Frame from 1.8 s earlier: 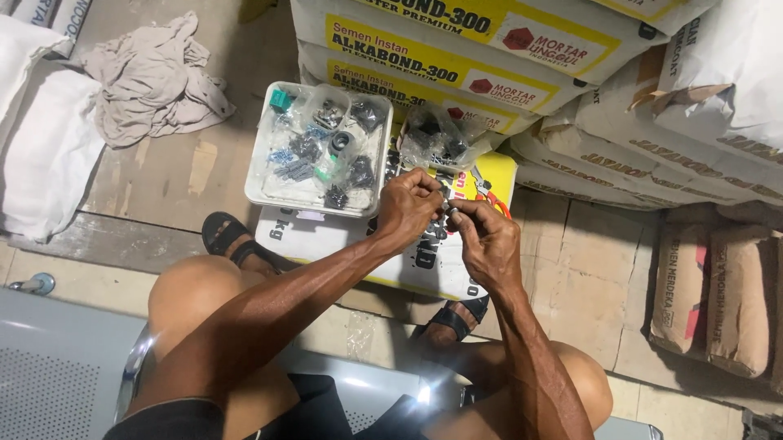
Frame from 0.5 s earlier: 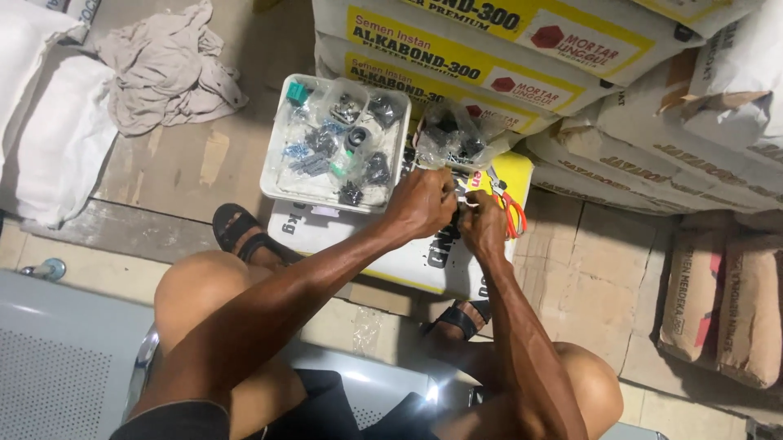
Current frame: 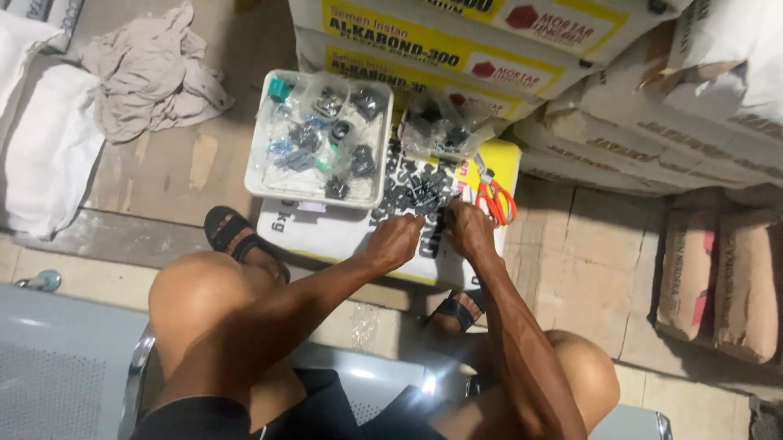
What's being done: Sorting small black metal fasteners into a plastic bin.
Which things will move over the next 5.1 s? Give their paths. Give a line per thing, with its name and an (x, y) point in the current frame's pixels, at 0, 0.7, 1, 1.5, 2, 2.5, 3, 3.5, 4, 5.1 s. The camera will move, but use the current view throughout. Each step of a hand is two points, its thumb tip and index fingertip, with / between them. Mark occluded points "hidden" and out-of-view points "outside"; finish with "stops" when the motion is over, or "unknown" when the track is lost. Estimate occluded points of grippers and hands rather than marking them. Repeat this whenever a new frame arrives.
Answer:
small metal nail: hidden (478, 202) (481, 189) (450, 195) hidden hidden hidden hidden hidden hidden
left hand: (414, 231)/(417, 228) (432, 223)/(433, 225) (440, 181)/(445, 179) (437, 169)/(438, 162) (453, 187)/(461, 188) (447, 191)/(458, 193) (439, 182)/(448, 174) (416, 230)/(413, 232) (440, 230)/(448, 226) (426, 217)/(424, 216)
right hand: (451, 233)/(451, 220) (484, 210)/(478, 200) (497, 194)/(489, 183) (459, 203)/(451, 184) (468, 194)/(462, 181) (462, 188)/(461, 181) (453, 182)/(449, 174) (454, 191)/(454, 183) (459, 208)/(457, 204) (448, 206)/(446, 202)

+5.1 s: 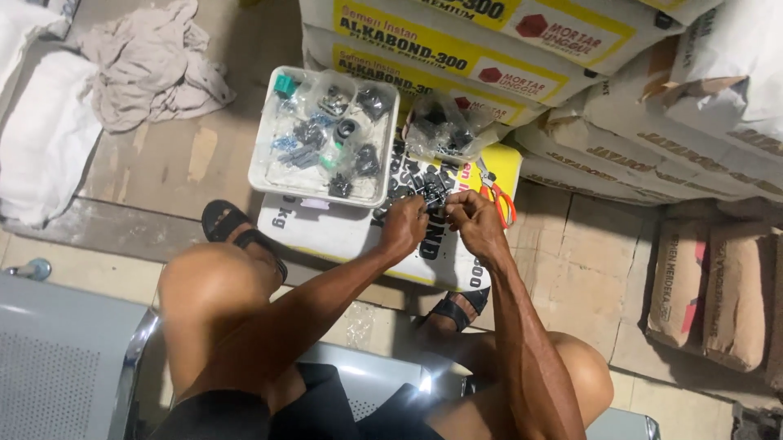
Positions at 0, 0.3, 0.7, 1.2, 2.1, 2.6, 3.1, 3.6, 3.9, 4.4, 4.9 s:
small black fastener: hidden (450, 202) (462, 201) (468, 201) (476, 202) (467, 205) hidden hidden hidden hidden hidden
left hand: (426, 218)/(424, 218) (447, 202)/(455, 197) (455, 202)/(459, 205) (457, 199)/(464, 204) (468, 190)/(472, 191) (430, 220)/(429, 223) (417, 225)/(415, 227) (412, 224)/(416, 221) (414, 225)/(413, 227) (452, 185)/(455, 180) (453, 182)/(455, 176)
right hand: (449, 208)/(448, 204) (471, 200)/(463, 200) (492, 195)/(488, 193) (476, 201)/(480, 199) (480, 214)/(489, 203) (464, 209)/(470, 202) (465, 213)/(464, 204) (457, 232)/(453, 218) (466, 220)/(465, 213) (486, 201)/(483, 190) (462, 201)/(462, 189)

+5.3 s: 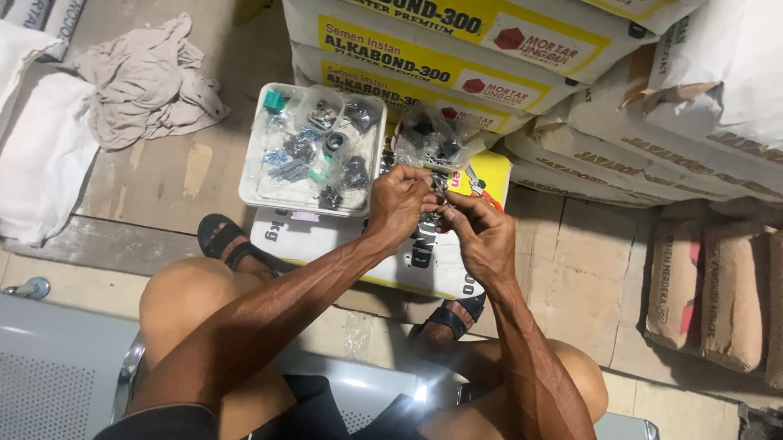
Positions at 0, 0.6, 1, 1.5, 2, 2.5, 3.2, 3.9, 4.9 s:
left hand: (424, 183)/(428, 175) (424, 190)/(431, 183) (433, 189)/(441, 187) (420, 223)/(420, 222) (381, 253)/(384, 236) (373, 238)/(378, 229) (412, 232)/(415, 237) (417, 190)/(414, 178) (430, 188)/(439, 185)
right hand: (446, 212)/(446, 194) (441, 212)/(440, 196) (441, 203)/(445, 183) (449, 206)/(453, 202) (476, 205)/(474, 200) (464, 219)/(460, 215) (463, 219)/(463, 212) (448, 217)/(448, 189) (444, 196)/(447, 187)

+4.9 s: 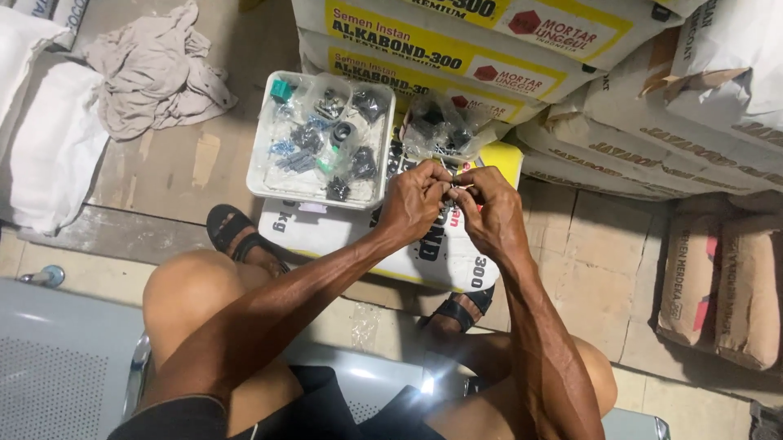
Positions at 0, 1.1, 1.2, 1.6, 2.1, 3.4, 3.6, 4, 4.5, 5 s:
small black fastener: hidden hidden hidden hidden hidden (433, 190) (436, 190) (446, 193) (460, 187) (470, 190)
left hand: (439, 181)/(448, 179) (390, 229)/(395, 226) (389, 228)/(393, 225) (401, 227)/(404, 211) (416, 221)/(416, 224) (428, 181)/(428, 174) (430, 180)/(431, 173) (437, 191)/(446, 190) (451, 190)/(465, 190) (455, 195)/(465, 179)
right hand: (453, 190)/(456, 180) (456, 214)/(454, 205) (457, 214)/(455, 205) (456, 212)/(455, 204) (447, 217)/(450, 207) (441, 211)/(437, 186) (445, 210)/(438, 189) (452, 205)/(447, 190) (464, 193)/(462, 178) (471, 192)/(472, 193)

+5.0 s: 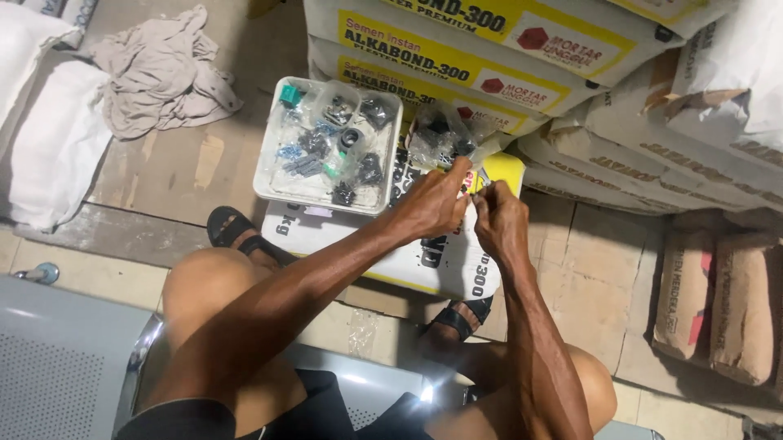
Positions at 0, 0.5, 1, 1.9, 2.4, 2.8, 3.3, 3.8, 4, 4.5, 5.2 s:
small black fastener: hidden hidden hidden (462, 188) (462, 196) (466, 202) (478, 233) hidden hidden hidden hidden
small black fastener: hidden hidden hidden hidden hidden hidden hidden hidden (460, 220) (485, 212) (468, 210)
left hand: (462, 200)/(472, 184) (438, 195)/(430, 192) (443, 199)/(433, 201) (447, 190)/(456, 189) (456, 200)/(464, 188) (463, 192)/(465, 195) (435, 192)/(440, 193) (430, 221)/(429, 225) (430, 216)/(429, 218) (463, 207)/(470, 209) (455, 206)/(459, 217)
right hand: (476, 197)/(476, 198) (466, 198)/(463, 182) (463, 206)/(463, 198) (473, 192)/(472, 183) (469, 200)/(469, 190) (467, 203)/(469, 202) (477, 237)/(479, 231) (465, 223)/(466, 214) (462, 230)/(464, 226) (492, 209)/(488, 201) (473, 214)/(473, 208)

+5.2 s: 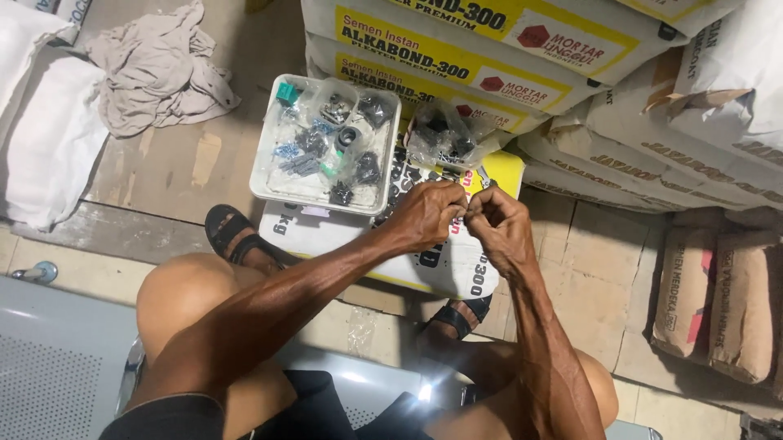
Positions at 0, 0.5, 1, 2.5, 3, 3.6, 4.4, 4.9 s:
small black fastener: (466, 210) (477, 201) (468, 237) hidden hidden hidden hidden hidden
small black fastener: hidden hidden hidden (462, 197) (469, 197) (469, 221) hidden hidden
left hand: (454, 206)/(458, 217) (466, 196)/(472, 194) (428, 212)/(426, 212) (452, 199)/(456, 208) (459, 193)/(467, 198) (445, 202)/(442, 207) (429, 224)/(428, 224) (431, 221)/(433, 214)
right hand: (472, 215)/(471, 209) (473, 203)/(484, 199) (461, 244)/(467, 238) (480, 203)/(478, 192) (472, 207)/(476, 203) (467, 232)/(476, 221) (453, 217)/(451, 205) (452, 229)/(450, 219)

